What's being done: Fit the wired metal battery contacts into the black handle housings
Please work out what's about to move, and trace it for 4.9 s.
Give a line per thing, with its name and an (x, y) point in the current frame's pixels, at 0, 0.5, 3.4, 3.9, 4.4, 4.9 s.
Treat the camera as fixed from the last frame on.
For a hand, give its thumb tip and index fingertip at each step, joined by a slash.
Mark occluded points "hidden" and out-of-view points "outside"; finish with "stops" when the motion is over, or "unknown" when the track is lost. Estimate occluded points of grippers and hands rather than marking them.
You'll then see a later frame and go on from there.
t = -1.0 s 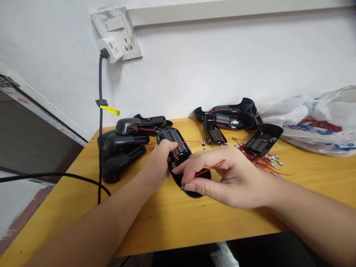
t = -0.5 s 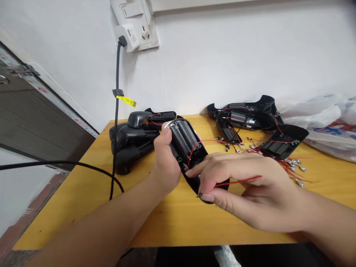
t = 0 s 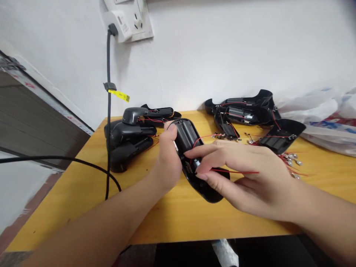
black handle housing: (193, 157) (190, 154) (198, 161) (198, 162) (199, 152) (200, 143)
red wire with battery contact: (227, 171) (195, 170) (206, 165) (204, 165) (202, 157) (217, 132)
left hand: (177, 120)/(186, 131) (174, 117)/(185, 131) (186, 126)/(189, 135) (186, 127)/(189, 134) unknown
right hand: (206, 174)/(201, 181) (206, 178)/(195, 180) (211, 170)/(205, 179) (209, 170)/(203, 179) (207, 161)/(202, 168) (212, 133)/(218, 135)

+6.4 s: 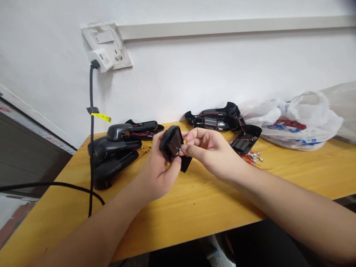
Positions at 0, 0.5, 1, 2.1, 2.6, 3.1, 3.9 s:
black handle housing: (175, 147) (177, 149) (178, 153) (178, 155) (178, 155) (177, 157) (182, 152)
left hand: (185, 157)/(182, 136) (180, 147)/(183, 146) (179, 142)/(179, 137) (177, 146)/(175, 137) (178, 148)/(175, 138) (178, 149)/(175, 141) (179, 162)/(176, 143)
right hand: (181, 153)/(188, 142) (177, 155)/(184, 147) (184, 140)/(187, 136) (179, 153)/(186, 158) (180, 155)/(186, 160) (179, 159)/(189, 162) (183, 162)/(187, 158)

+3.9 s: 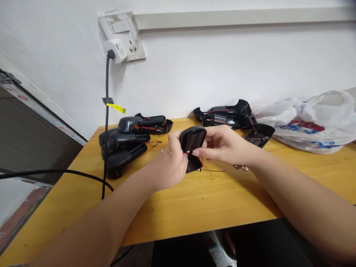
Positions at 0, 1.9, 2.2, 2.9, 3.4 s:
black handle housing: (192, 147) (201, 153) (207, 156) (176, 134) (155, 125)
right hand: (195, 156)/(198, 152) (201, 155)/(192, 143) (207, 153)/(197, 139) (203, 123)/(199, 114) (203, 126)/(201, 122)

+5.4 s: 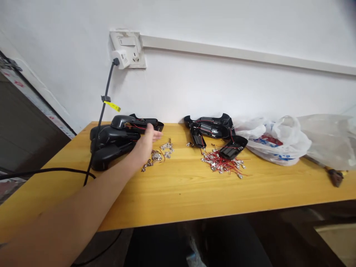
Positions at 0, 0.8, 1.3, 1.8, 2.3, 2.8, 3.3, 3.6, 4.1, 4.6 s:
black handle housing: (197, 136) (197, 136) (194, 137) (196, 131) (170, 134) (175, 140) (186, 155) (188, 156) (190, 158) (189, 162)
pile of metal contact plates: (159, 155) (170, 158) (176, 160) stops
small metal contact plate: hidden hidden hidden hidden (191, 145) (189, 143) (195, 132) (188, 137) (188, 137) (190, 138)
left hand: (150, 123)/(164, 136) (188, 157)/(186, 147) (174, 129)/(177, 135) (183, 136)/(183, 127) (181, 130)/(173, 128) (186, 135)/(179, 133) (198, 149)/(191, 147) (198, 152)/(195, 145) (201, 152)/(196, 144) (189, 136)/(186, 150)

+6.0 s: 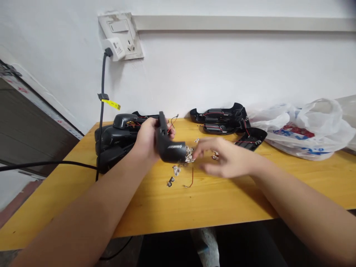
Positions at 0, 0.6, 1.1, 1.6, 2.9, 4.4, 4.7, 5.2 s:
black handle housing: (169, 142) (177, 149) (185, 160) (186, 157) (187, 152) (189, 154) (190, 154) (196, 150)
red wire with battery contact: hidden (209, 139) (196, 150) (197, 149) (209, 147) (206, 148) (209, 150) (208, 146)
left hand: (166, 121)/(168, 121) (169, 124)/(176, 126) (200, 145)/(194, 140) (199, 146)/(194, 140) (213, 168)/(198, 145) (210, 172)/(199, 147) (212, 171)/(202, 147) (216, 182)/(203, 133)
right hand: (202, 168)/(195, 163) (207, 144)/(212, 148) (199, 157)/(195, 158) (194, 153)/(202, 161) (200, 154)/(206, 156) (203, 156)/(208, 157) (201, 157)/(212, 158) (202, 149)/(207, 154)

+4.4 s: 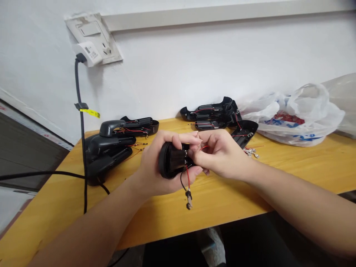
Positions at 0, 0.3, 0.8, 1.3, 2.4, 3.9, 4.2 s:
black handle housing: (174, 159) (176, 158) (183, 153) (184, 141) (184, 149) (170, 129) (143, 138)
red wire with battery contact: (194, 149) (196, 151) (195, 147) (194, 130) (189, 142) hidden hidden
left hand: (199, 174)/(183, 151) (201, 174)/(186, 151) (206, 184)/(185, 135) (182, 137)/(177, 125) (185, 141)/(182, 136) (167, 118)/(173, 118) (152, 147)/(141, 132)
right hand: (191, 158)/(196, 159) (190, 159)/(201, 159) (189, 151)/(195, 156) (197, 122)/(199, 134) (187, 144)/(196, 154) (202, 113)/(200, 117) (206, 126)/(204, 122)

